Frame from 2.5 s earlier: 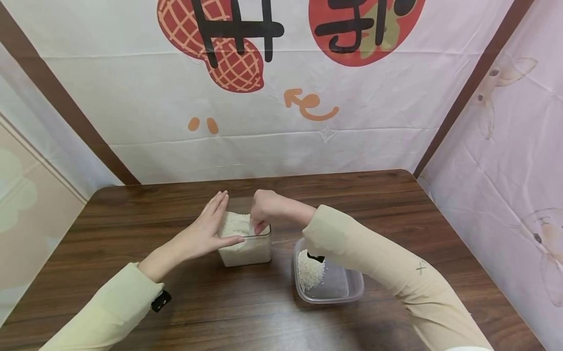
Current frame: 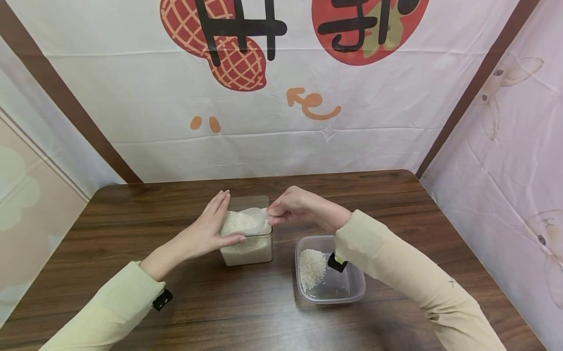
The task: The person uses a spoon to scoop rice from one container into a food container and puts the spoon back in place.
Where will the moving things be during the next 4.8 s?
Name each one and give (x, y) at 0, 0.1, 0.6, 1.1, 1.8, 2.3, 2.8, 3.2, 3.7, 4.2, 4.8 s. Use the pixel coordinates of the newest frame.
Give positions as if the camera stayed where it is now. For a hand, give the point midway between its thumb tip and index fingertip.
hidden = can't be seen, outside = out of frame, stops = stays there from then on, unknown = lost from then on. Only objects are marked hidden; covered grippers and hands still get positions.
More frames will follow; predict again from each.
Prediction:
translucent plastic scoop: (251, 220) (251, 220) (250, 217) (253, 216) (263, 213) (272, 213) (282, 214) (294, 216) (303, 222) (317, 232) (330, 246)
right hand: (256, 215) (257, 215) (260, 212) (267, 209) (276, 210) (288, 212) (297, 212) (308, 215) (320, 221) (332, 230) (343, 243)

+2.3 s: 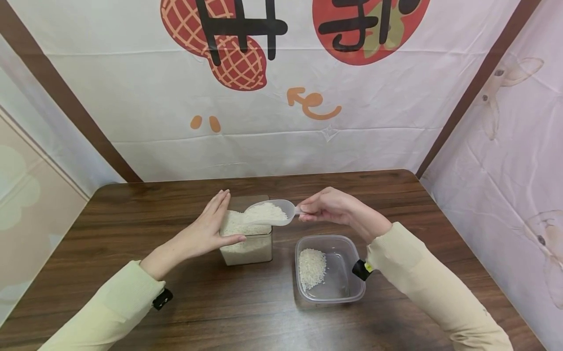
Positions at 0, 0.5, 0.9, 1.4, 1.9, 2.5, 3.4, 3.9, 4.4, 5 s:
translucent plastic scoop: (273, 213) (282, 214) (294, 216) (303, 221) (317, 231) (330, 246) (339, 269) (341, 274) (350, 266) (351, 251)
right hand: (288, 211) (297, 212) (309, 214) (320, 221) (332, 230) (343, 243) (349, 259) (352, 261) (358, 254) (360, 240)

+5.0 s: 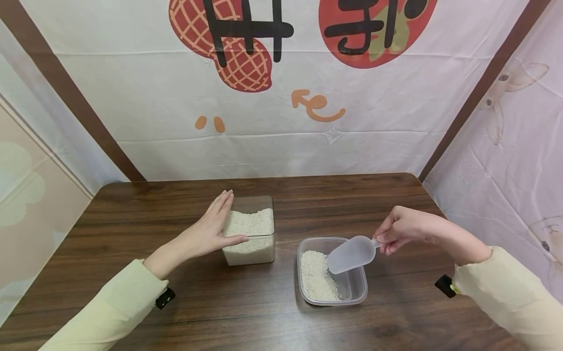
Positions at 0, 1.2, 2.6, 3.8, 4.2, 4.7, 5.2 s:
translucent plastic scoop: (354, 253) (332, 223) (287, 209) (270, 213) (265, 214) (259, 215) (256, 221)
right hand: (363, 243) (343, 215) (298, 202) (275, 206) (271, 206) (264, 207) (262, 214)

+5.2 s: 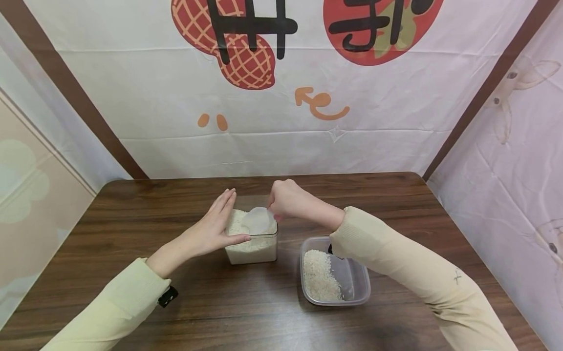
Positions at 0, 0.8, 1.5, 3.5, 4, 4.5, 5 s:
right hand: (265, 214) (256, 216) (247, 219) (247, 224) (248, 217) (255, 215) (260, 212)

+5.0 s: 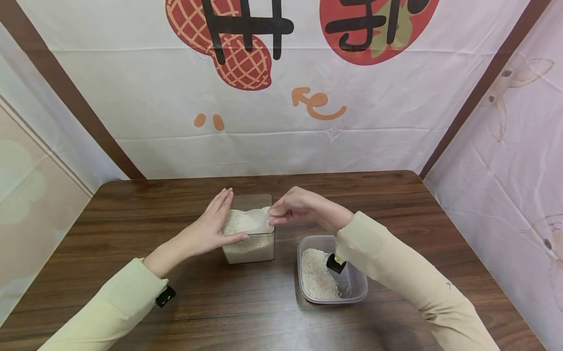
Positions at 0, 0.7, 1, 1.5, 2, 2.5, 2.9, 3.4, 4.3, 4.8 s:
translucent plastic scoop: (252, 220) (253, 219) (253, 219) (254, 218) (259, 216) (268, 215) (276, 215) (284, 217) (306, 223) (319, 229)
right hand: (257, 213) (263, 213) (265, 213) (269, 212) (275, 210) (284, 210) (292, 211) (302, 213) (323, 221) (334, 229)

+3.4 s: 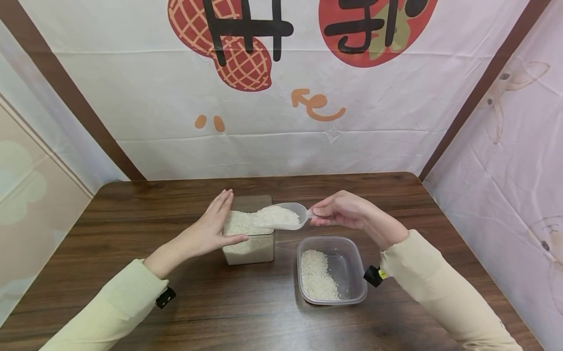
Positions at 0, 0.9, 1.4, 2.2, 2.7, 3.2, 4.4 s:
translucent plastic scoop: (283, 216) (305, 223) (318, 229) (338, 242) (345, 247) (355, 251) (364, 252)
right hand: (301, 213) (322, 221) (332, 229) (353, 241) (359, 245) (369, 249) (377, 249)

